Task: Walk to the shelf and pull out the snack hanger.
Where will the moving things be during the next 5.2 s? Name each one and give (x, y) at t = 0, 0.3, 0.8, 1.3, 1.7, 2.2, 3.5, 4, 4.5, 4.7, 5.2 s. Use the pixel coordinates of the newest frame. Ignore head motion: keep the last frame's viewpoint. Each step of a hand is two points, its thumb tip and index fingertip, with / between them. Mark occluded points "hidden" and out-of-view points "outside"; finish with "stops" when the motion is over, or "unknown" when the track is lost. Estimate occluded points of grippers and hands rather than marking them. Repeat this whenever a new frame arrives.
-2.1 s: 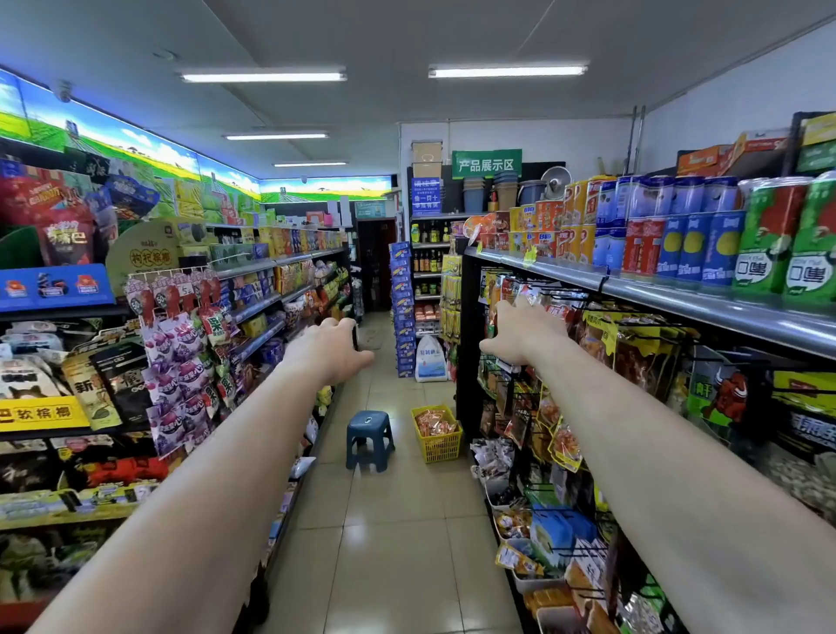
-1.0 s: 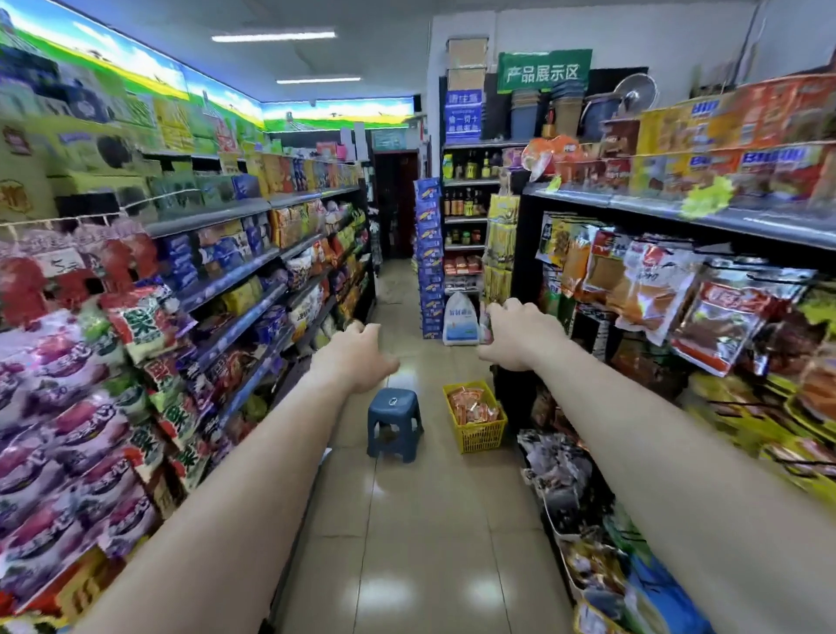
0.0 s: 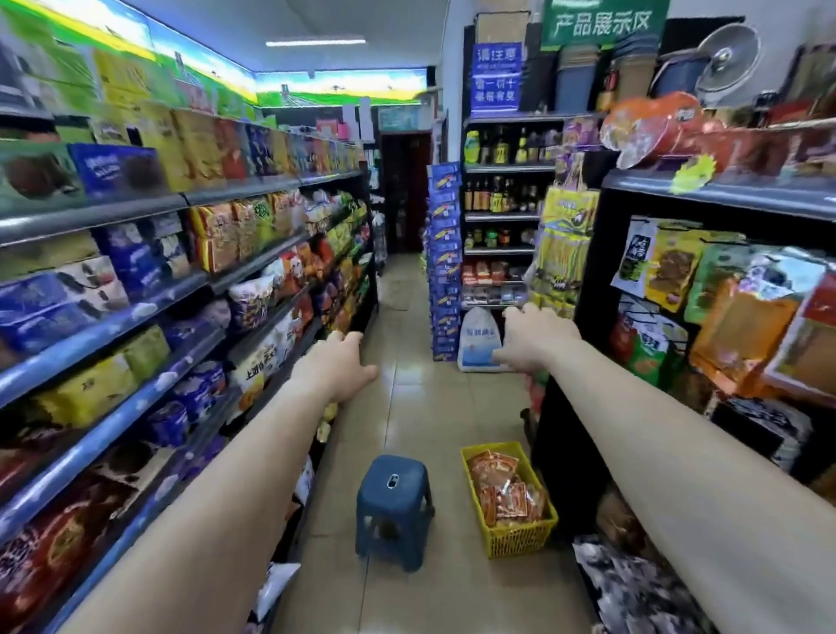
left hand: (375, 364)/(357, 329) (370, 310)/(356, 286) (389, 273)/(379, 259) (377, 257)/(370, 246) (375, 246)/(372, 238) (406, 235)/(402, 228) (479, 246)/(487, 243) (515, 268)/(530, 265) (562, 293)/(579, 290) (564, 306)/(581, 305) (548, 416)/(558, 417)
right hand: (490, 353)/(510, 332) (453, 299)/(470, 282) (448, 265)/(457, 254) (418, 252)/(428, 244) (410, 243)/(420, 236) (435, 233)/(443, 226) (489, 246)/(502, 243) (523, 269)/(540, 267) (573, 303)/(599, 303) (575, 315)/(600, 318) (560, 422)/(575, 430)

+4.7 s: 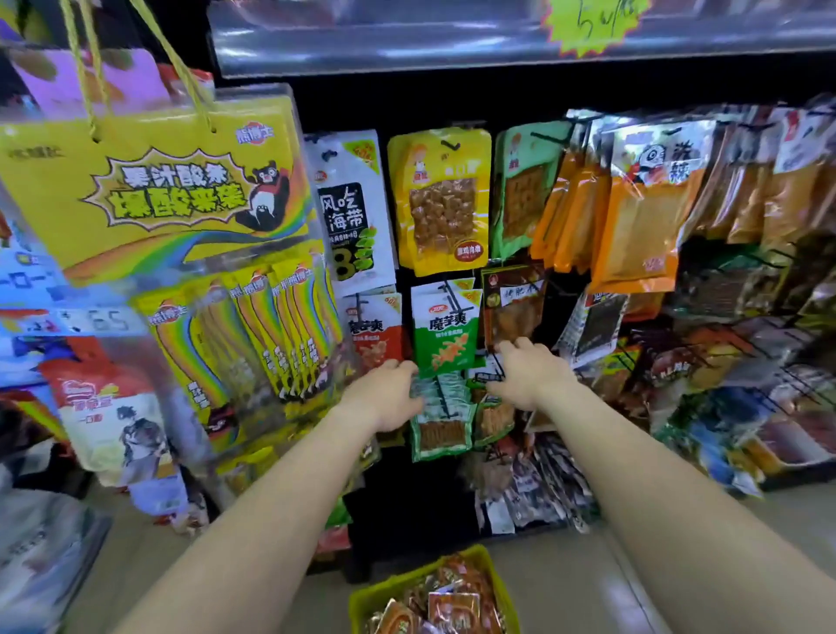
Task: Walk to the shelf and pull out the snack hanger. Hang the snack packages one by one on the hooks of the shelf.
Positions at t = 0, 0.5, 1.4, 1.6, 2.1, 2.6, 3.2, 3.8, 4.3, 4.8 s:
orange snack packet: hidden outside outside outside outside (412, 625) (414, 613) (415, 605) hidden hidden
orange snack packet: hidden (455, 621) (455, 621) (455, 621) (454, 623) (456, 595) (450, 620) (448, 599) (445, 598) (437, 592)
left hand: (427, 397)/(415, 366) (445, 522)/(433, 504) outside/(413, 617) outside/(396, 630) outside/(384, 626) (407, 619)/(406, 615) (423, 586)/(429, 588) (421, 572)/(426, 580) (426, 579)/(432, 574) (418, 574)/(417, 567)
right hand: (483, 384)/(499, 347) (482, 502)/(485, 482) (483, 631)/(486, 599) (469, 628)/(469, 594) (455, 612)/(453, 594) (461, 590)/(459, 590) (449, 594)/(453, 587) (444, 574)/(449, 571) (439, 578)/(441, 574) (444, 570)/(448, 569)

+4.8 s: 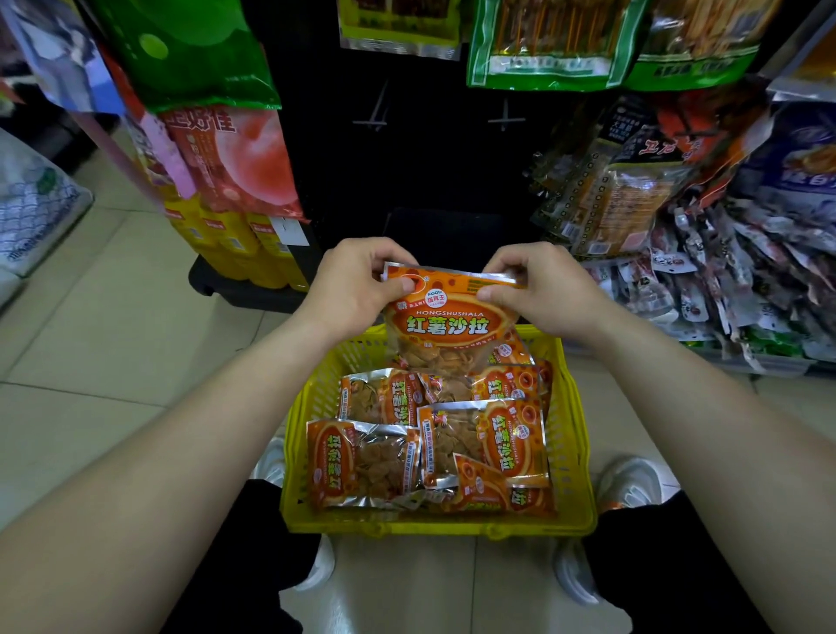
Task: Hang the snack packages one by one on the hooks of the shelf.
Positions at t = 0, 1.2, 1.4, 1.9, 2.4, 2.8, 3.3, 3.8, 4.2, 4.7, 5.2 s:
orange snack packet: (448, 327) (427, 326) (416, 322) (413, 225) (401, 194) (406, 180) stops
left hand: (414, 280)/(415, 266) (406, 274)/(410, 259) (395, 276)/(397, 263) (366, 260)/(357, 242) (410, 249)/(404, 230) (417, 235)/(403, 205) (427, 239)/(415, 205) (422, 242)/(414, 207) (416, 242)/(409, 212) (388, 315)/(384, 286) (437, 380)/(428, 351)
right hand: (475, 290)/(485, 290) (468, 276)/(460, 281) (455, 271)/(451, 274) (443, 184)/(438, 187) (420, 165)/(417, 164) (422, 150)/(417, 149) (438, 163)/(444, 138) (434, 224)/(430, 197) (437, 234)/(437, 208) (471, 300)/(477, 273) (528, 380)/(532, 356)

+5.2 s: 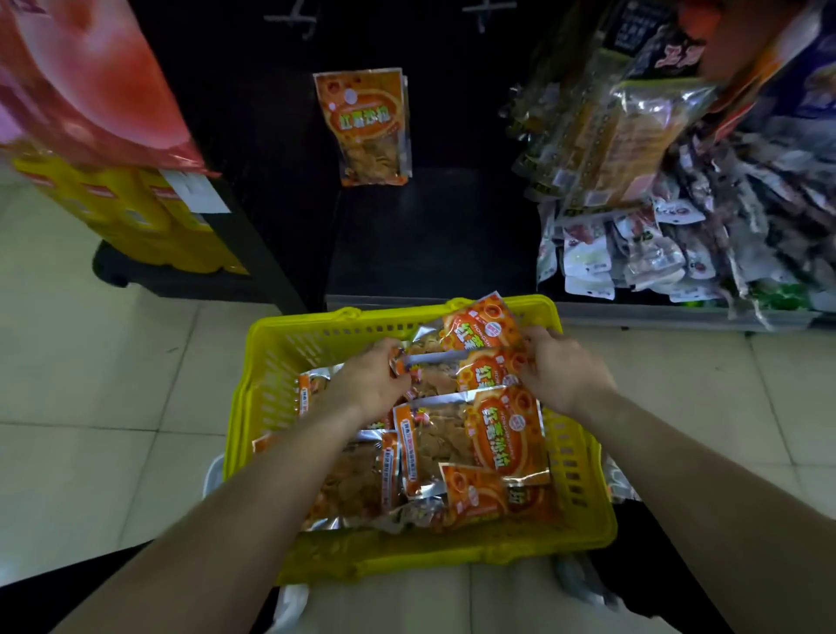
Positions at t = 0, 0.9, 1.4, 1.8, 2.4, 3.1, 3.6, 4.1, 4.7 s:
orange snack packet: (457, 375) (434, 365) (399, 350) (332, 300) (330, 366) (313, 366) hidden hidden hidden
orange snack packet: (466, 329) (483, 322) (486, 334) (547, 310) (462, 356) (427, 329) (423, 317) (431, 313) (410, 310)
left hand: (413, 373)/(399, 339) (414, 339)/(408, 345) (368, 319)/(366, 317) (296, 254)/(293, 256) (370, 251)/(387, 269) (363, 209)/(356, 206) (362, 194)/(361, 226) (373, 201)/(379, 231) (372, 209)/(375, 239)
right hand: (523, 364)/(524, 335) (505, 311)/(503, 304) (505, 305)/(509, 309) (536, 237)/(531, 240) (446, 264)/(464, 259) (433, 225)/(475, 178) (453, 231)/(445, 203) (453, 241)/(453, 222) (433, 247)/(434, 241)

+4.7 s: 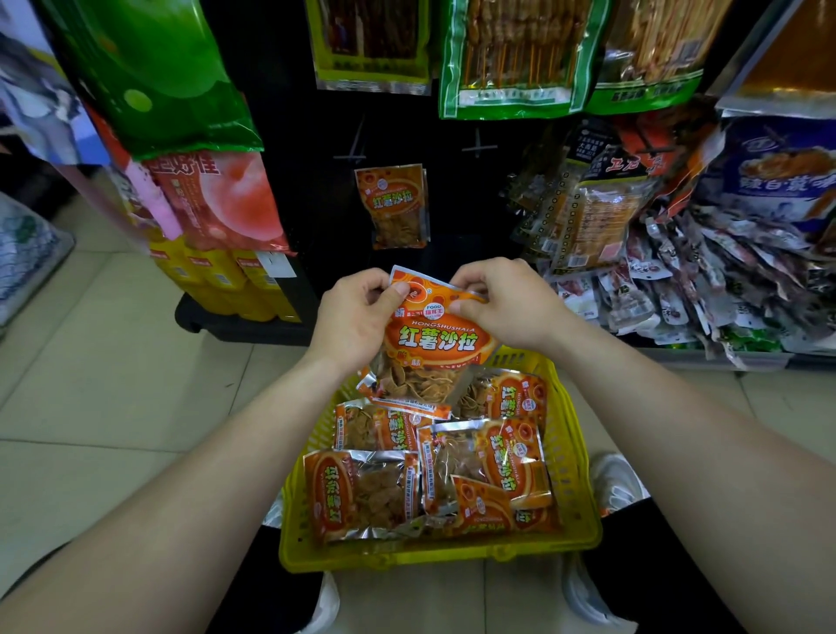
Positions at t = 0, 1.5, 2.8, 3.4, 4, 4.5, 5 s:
orange snack packet: (430, 342) (390, 227) stops
orange snack packet: (381, 426) (381, 426) (381, 426) (381, 426) (389, 425) (411, 379) (410, 398)
left hand: (405, 280)/(407, 298) (401, 268)/(394, 244) (387, 308)/(381, 284) (406, 426)/(404, 395) (390, 411)/(383, 381) (387, 370)/(374, 371) (390, 386)/(387, 385)
right hand: (445, 303)/(445, 299) (399, 201)/(400, 182) (441, 297)/(441, 274) (485, 415)/(481, 399) (415, 419)/(421, 387) (414, 347)/(413, 346) (520, 430)/(512, 411)

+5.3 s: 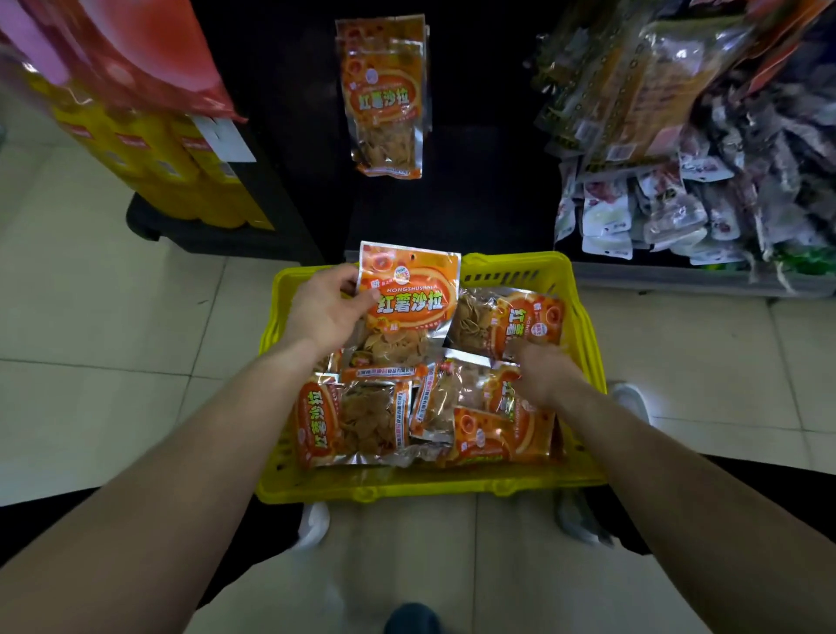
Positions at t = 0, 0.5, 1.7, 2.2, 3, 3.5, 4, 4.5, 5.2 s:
orange snack packet: (402, 309) (401, 280) hidden hidden hidden hidden hidden hidden hidden
orange snack packet: (481, 396) (482, 376) (479, 252) (442, 221) (441, 232) (430, 233) (426, 232) (443, 264) (444, 189)
left hand: (378, 289)/(375, 286) (371, 261)/(368, 263) (460, 170)/(464, 154) (407, 145)/(413, 126) (402, 85)/(398, 95) (397, 96)/(390, 105) (380, 128)/(378, 132) (427, 165)/(419, 167) (350, 180)/(340, 164)
right hand: (517, 379)/(509, 349) (487, 340)/(481, 332) (469, 144)/(499, 123) (499, 132)/(510, 123) (501, 128)/(505, 111) (523, 134)/(513, 113) (514, 172)/(507, 136) (458, 177)/(470, 176) (439, 85)/(453, 85)

